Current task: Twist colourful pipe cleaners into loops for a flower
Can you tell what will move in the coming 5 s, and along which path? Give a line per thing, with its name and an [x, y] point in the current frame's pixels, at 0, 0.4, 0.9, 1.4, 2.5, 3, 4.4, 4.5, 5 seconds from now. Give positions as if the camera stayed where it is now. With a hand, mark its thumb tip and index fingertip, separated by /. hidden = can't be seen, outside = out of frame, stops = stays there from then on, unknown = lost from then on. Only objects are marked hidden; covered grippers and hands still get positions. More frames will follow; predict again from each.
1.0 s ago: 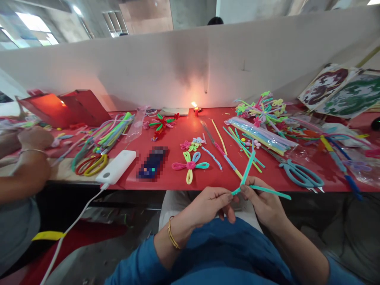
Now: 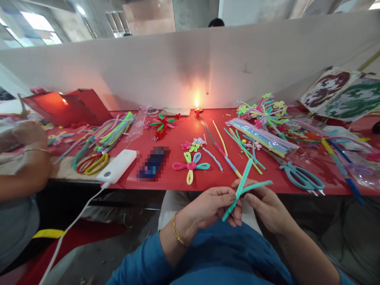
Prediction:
left hand: [236, 194]/[239, 204] [233, 191]/[234, 202] [240, 202]/[241, 210] [238, 202]/[240, 207] [231, 199]/[235, 202] [234, 202]/[234, 206] [232, 203]/[234, 203] [236, 202]/[235, 200] [239, 194]/[238, 202]
right hand: [244, 194]/[238, 191] [275, 186]/[278, 167] [243, 199]/[246, 207] [240, 193]/[243, 202] [244, 192]/[247, 206] [241, 196]/[242, 202] [241, 194]/[247, 209] [238, 194]/[242, 207] [254, 196]/[249, 193]

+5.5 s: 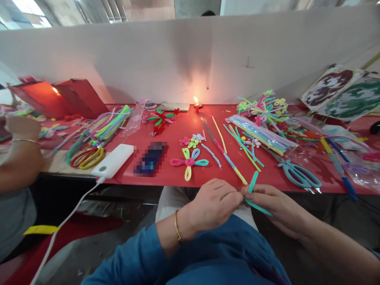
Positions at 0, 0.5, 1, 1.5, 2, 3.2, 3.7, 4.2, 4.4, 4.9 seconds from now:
teal pipe cleaner: [246, 198] [243, 190] [240, 191] [243, 192] [232, 186] [245, 196] [235, 186] [244, 194] [237, 188] [240, 192]
left hand: [239, 201]/[239, 204] [242, 190]/[239, 197] [234, 194]/[235, 197] [239, 193]/[238, 199] [230, 187]/[228, 191] [240, 195]/[243, 200] [231, 188]/[234, 191] [236, 196]/[237, 199] [229, 190]/[233, 192] [234, 194]/[236, 200]
right hand: [241, 193]/[242, 205] [246, 192]/[248, 195] [245, 187]/[244, 198] [243, 190]/[245, 197] [250, 189]/[247, 189] [252, 192]/[246, 192] [251, 186]/[249, 190] [242, 191]/[247, 204] [247, 187]/[248, 196] [245, 192]/[247, 201]

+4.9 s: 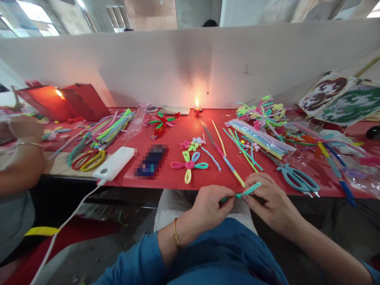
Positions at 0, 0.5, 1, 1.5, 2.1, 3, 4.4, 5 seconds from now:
right hand: [243, 195]/[246, 204] [246, 188]/[245, 197] [244, 197]/[245, 203] [253, 195]/[247, 190] [248, 191]/[245, 195] [247, 190]/[244, 193] [243, 195]/[248, 208] [245, 194]/[250, 204]

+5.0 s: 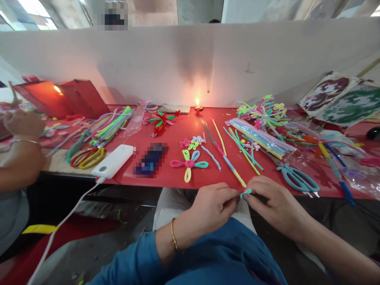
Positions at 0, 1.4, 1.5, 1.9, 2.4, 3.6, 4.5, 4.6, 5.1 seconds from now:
left hand: [237, 200]/[242, 201] [243, 200]/[249, 206] [242, 200]/[246, 205] [234, 195]/[237, 199] [237, 199]/[238, 197] [238, 193]/[243, 198] [239, 198]/[241, 203] [237, 199]/[238, 200] [237, 196]/[239, 204]
right hand: [245, 194]/[250, 203] [252, 199]/[245, 199] [252, 197]/[248, 200] [246, 188]/[244, 194] [243, 192]/[250, 203] [251, 191]/[246, 189] [251, 191]/[248, 196] [247, 192]/[252, 203] [249, 195]/[243, 190]

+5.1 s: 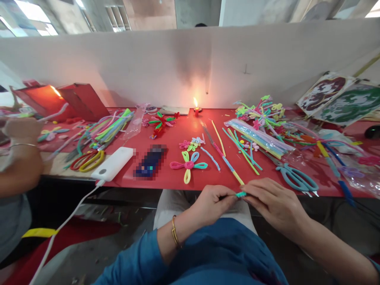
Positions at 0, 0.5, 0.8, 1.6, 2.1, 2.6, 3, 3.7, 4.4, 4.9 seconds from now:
teal pipe cleaner: [239, 195] [239, 201] [236, 187] [227, 199] [213, 197] [207, 157] stops
lime green pipe cleaner: [243, 154] [243, 154] [243, 154] [243, 154] [243, 154] [243, 154] [243, 154] [243, 154] [249, 158] [250, 169]
left hand: [237, 196]/[239, 205] [234, 202]/[236, 201] [213, 191]/[217, 192] [204, 197]/[200, 202] [188, 193]/[185, 203] [196, 211]/[191, 222] [191, 205]/[188, 216] [191, 205]/[188, 215] [197, 209]/[192, 220] [221, 200]/[217, 212]
right hand: [248, 196]/[242, 191] [244, 199]/[252, 211] [261, 186]/[261, 194] [253, 201]/[255, 210] [240, 197]/[242, 206] [221, 168]/[220, 166] [257, 160]/[256, 161] [259, 161]/[258, 159] [258, 171]/[257, 176] [258, 187]/[259, 194]

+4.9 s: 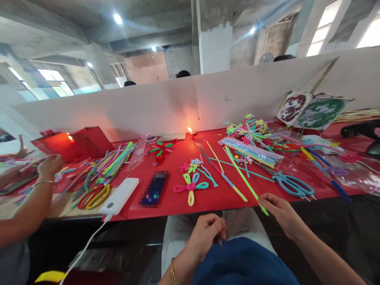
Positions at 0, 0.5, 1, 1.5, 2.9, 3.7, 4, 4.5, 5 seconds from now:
lime green pipe cleaner: [246, 182] [211, 210] [213, 207] [222, 207] [240, 213] [246, 211] [243, 209] [240, 207] [241, 205]
left hand: [225, 216]/[225, 230] [200, 195]/[201, 193] [210, 198]/[214, 196] [206, 203]/[207, 202] [236, 228]/[232, 234] [240, 233]/[234, 239] [238, 229]/[231, 235] [235, 225]/[230, 232] [239, 233]/[230, 234]
right hand: [258, 198]/[261, 206] [250, 241]/[251, 250] [237, 221]/[232, 224] [249, 215]/[245, 218] [249, 187]/[247, 189] [255, 186]/[258, 187] [255, 183]/[254, 182] [246, 187]/[248, 189] [248, 186]/[249, 187]

